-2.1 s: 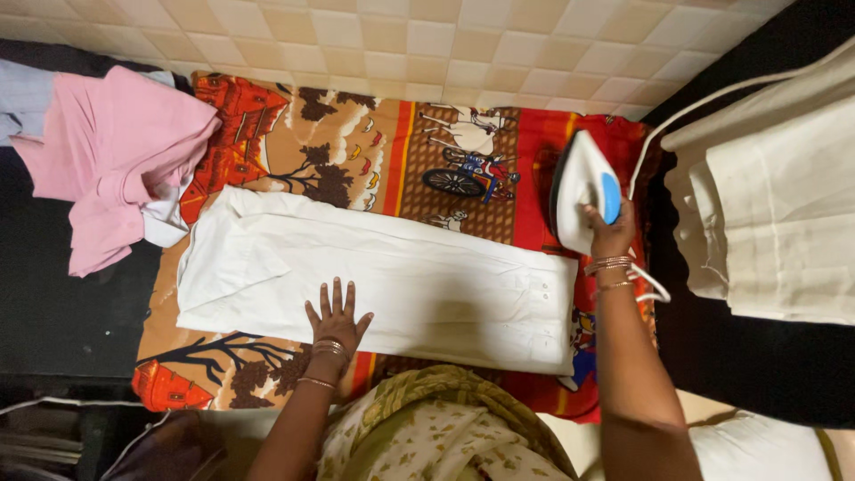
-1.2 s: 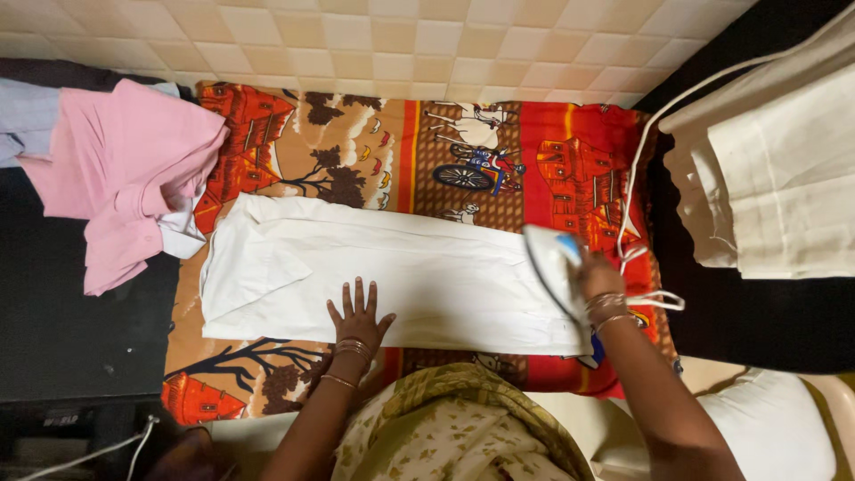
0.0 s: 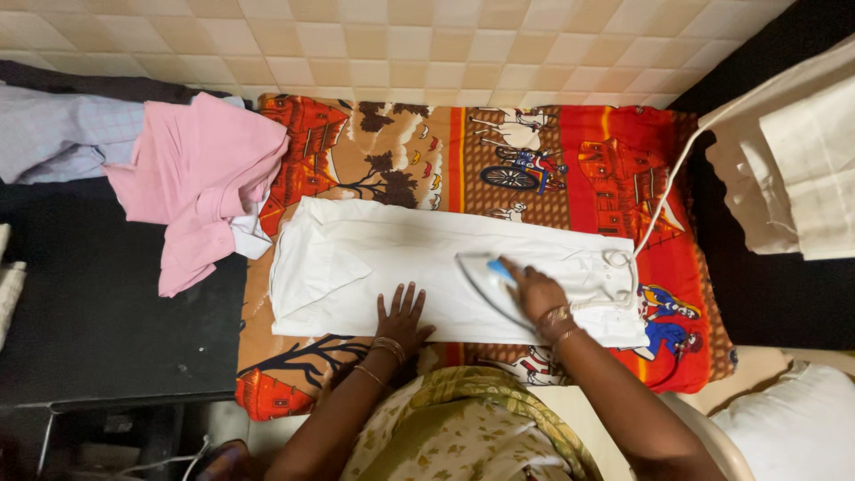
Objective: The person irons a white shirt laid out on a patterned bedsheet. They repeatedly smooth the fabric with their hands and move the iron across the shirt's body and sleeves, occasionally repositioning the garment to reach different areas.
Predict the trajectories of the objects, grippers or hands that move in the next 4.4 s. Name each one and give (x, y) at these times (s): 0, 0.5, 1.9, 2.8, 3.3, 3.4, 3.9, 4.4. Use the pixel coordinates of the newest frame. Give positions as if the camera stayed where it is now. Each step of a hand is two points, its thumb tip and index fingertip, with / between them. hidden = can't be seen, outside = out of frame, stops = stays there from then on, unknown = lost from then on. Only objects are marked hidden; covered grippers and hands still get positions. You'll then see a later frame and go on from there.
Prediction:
white and blue iron: (494, 285) (471, 282) (415, 271) (518, 264) (513, 284) (514, 289) (521, 252) (489, 277)
left hand: (433, 329)/(421, 291) (429, 331)/(420, 294) (391, 298)/(374, 268) (389, 301)/(374, 270) (388, 300)/(372, 270) (388, 301)/(373, 271) (387, 302)/(372, 272) (435, 286)/(427, 255)
right hand: (507, 286)/(503, 257) (483, 283)/(480, 254) (433, 274)/(418, 243) (529, 256)/(541, 226) (530, 300)/(530, 259) (533, 305)/(531, 267) (538, 259)/(541, 221) (510, 292)/(500, 254)

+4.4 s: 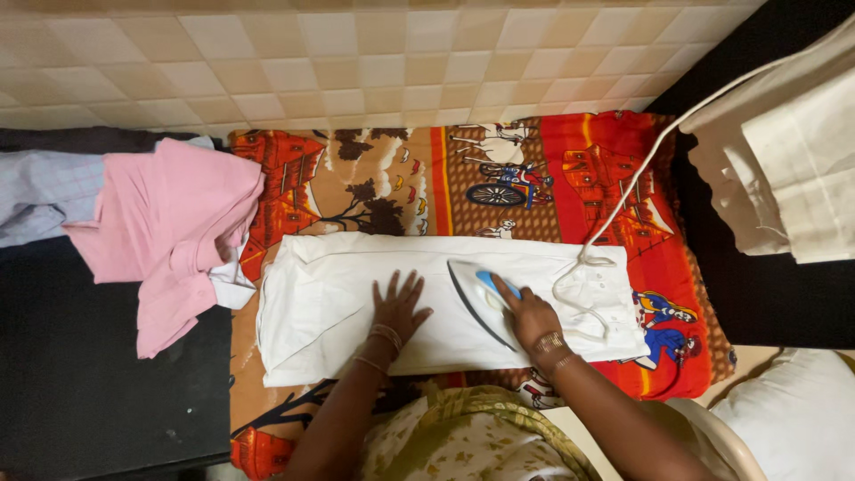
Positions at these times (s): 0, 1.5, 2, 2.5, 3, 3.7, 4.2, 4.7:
white and blue iron: (485, 298) (543, 304) (512, 303) (455, 290) (446, 258) (382, 278) (357, 269) (390, 286)
left hand: (430, 309)/(420, 278) (364, 289)/(331, 264) (365, 294)/(334, 270) (369, 306)/(341, 278) (353, 316)/(334, 287) stops
right hand: (507, 312)/(495, 274) (562, 325)/(560, 283) (532, 318)/(526, 277) (481, 304)/(462, 265) (469, 267)/(454, 225) (409, 280)/(377, 251) (385, 264)/(350, 239) (424, 291)/(390, 261)

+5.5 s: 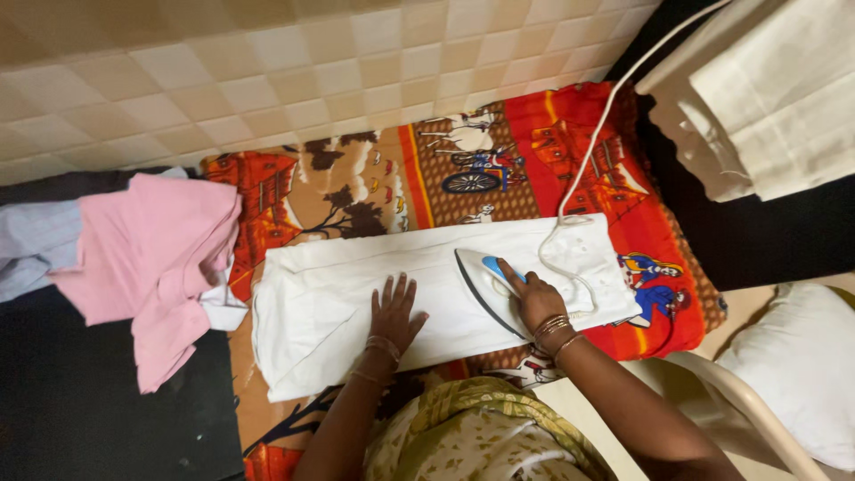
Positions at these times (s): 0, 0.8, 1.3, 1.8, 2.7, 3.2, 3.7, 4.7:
white and blue iron: (492, 287) (532, 278) (520, 282) (505, 291) (525, 315) (626, 228) (621, 130) (619, 141)
left hand: (424, 314)/(408, 281) (422, 318)/(409, 284) (420, 317)/(408, 284) (401, 318)/(383, 287) (383, 318)/(360, 292) (389, 319)/(360, 302) (422, 345)/(387, 335) (428, 359)/(392, 334)
right hand: (523, 299)/(505, 262) (557, 294)/(547, 255) (539, 293)/(533, 251) (527, 303)/(519, 261) (552, 326)/(537, 287) (632, 236)/(648, 206) (611, 154)/(629, 134) (590, 190)/(621, 161)

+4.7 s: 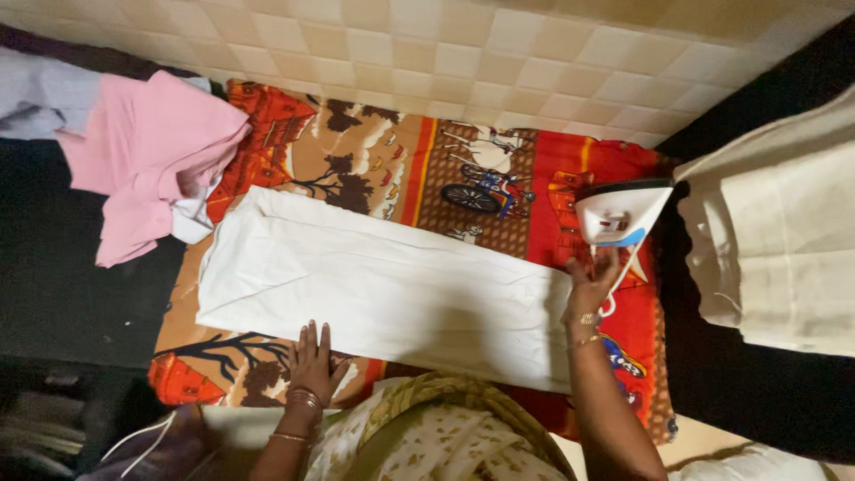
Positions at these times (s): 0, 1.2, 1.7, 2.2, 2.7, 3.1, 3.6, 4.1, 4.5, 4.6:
white shirt: (387, 290) (387, 290) (389, 299) (385, 287) (334, 336) (381, 276) (382, 278) (387, 263) (391, 271) (391, 271)
left hand: (349, 359)/(324, 322) (235, 323)/(239, 298) (238, 299)/(236, 286) (213, 292)/(214, 278) (83, 268)/(85, 246) (297, 251)/(271, 220) (270, 369)/(261, 308) (201, 315)/(200, 304) (248, 352)/(239, 322) (269, 358)/(265, 325)
right hand: (568, 260)/(610, 243) (507, 401)/(502, 341) (525, 370)/(516, 331) (527, 333)/(524, 333) (564, 345)/(562, 323) (498, 286)/(517, 252) (504, 339)/(504, 294) (533, 307)/(526, 291) (527, 336)/(520, 314) (523, 338)/(516, 312)

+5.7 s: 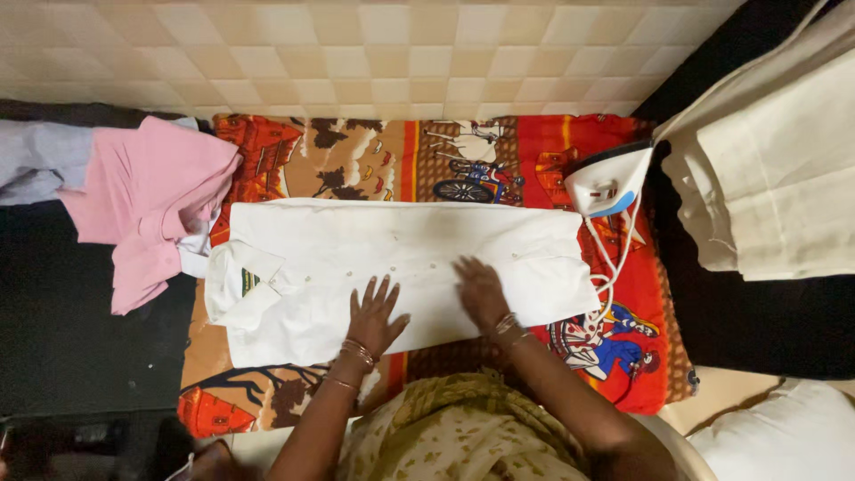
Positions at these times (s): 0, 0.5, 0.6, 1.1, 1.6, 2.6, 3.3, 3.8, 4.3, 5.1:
white and blue iron: (611, 180) (611, 180) (611, 180) (603, 175) (562, 172) (427, 262) (514, 265) (542, 275) (563, 259) (489, 247)
left hand: (408, 320)/(396, 285) (412, 325)/(392, 282) (411, 325)/(390, 283) (408, 322)/(387, 281) (405, 321)/(385, 280) (403, 325)/(376, 279) stops
right hand: (459, 286)/(456, 266) (527, 242)/(542, 217) (536, 234)/(556, 210) (594, 189)/(615, 178) (559, 191)/(570, 177) (445, 266)/(421, 235) (531, 279)/(520, 238) (555, 288)/(551, 249) (573, 268)/(580, 230) (514, 251)/(491, 219)

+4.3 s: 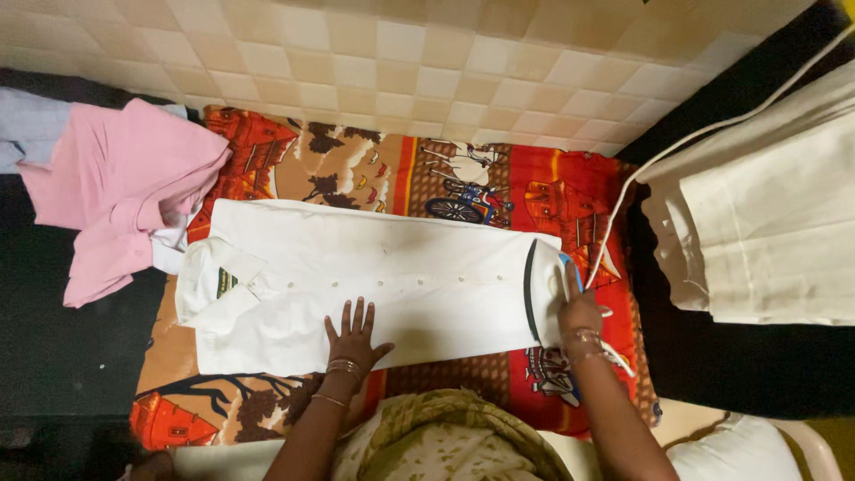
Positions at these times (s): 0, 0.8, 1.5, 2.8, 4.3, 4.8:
white and blue iron: (552, 289) (484, 272) (404, 254) (348, 292) (585, 321) (549, 282)
left hand: (393, 345)/(371, 303) (393, 345)/(371, 303) (392, 344)/(368, 303) (283, 331)/(255, 309) (283, 342)/(253, 319) (356, 346)/(335, 316)
right hand: (563, 299)/(572, 263) (509, 279)/(491, 247) (431, 251)/(402, 229) (377, 287)/(341, 264) (602, 330)/(620, 299) (571, 288)/(570, 256)

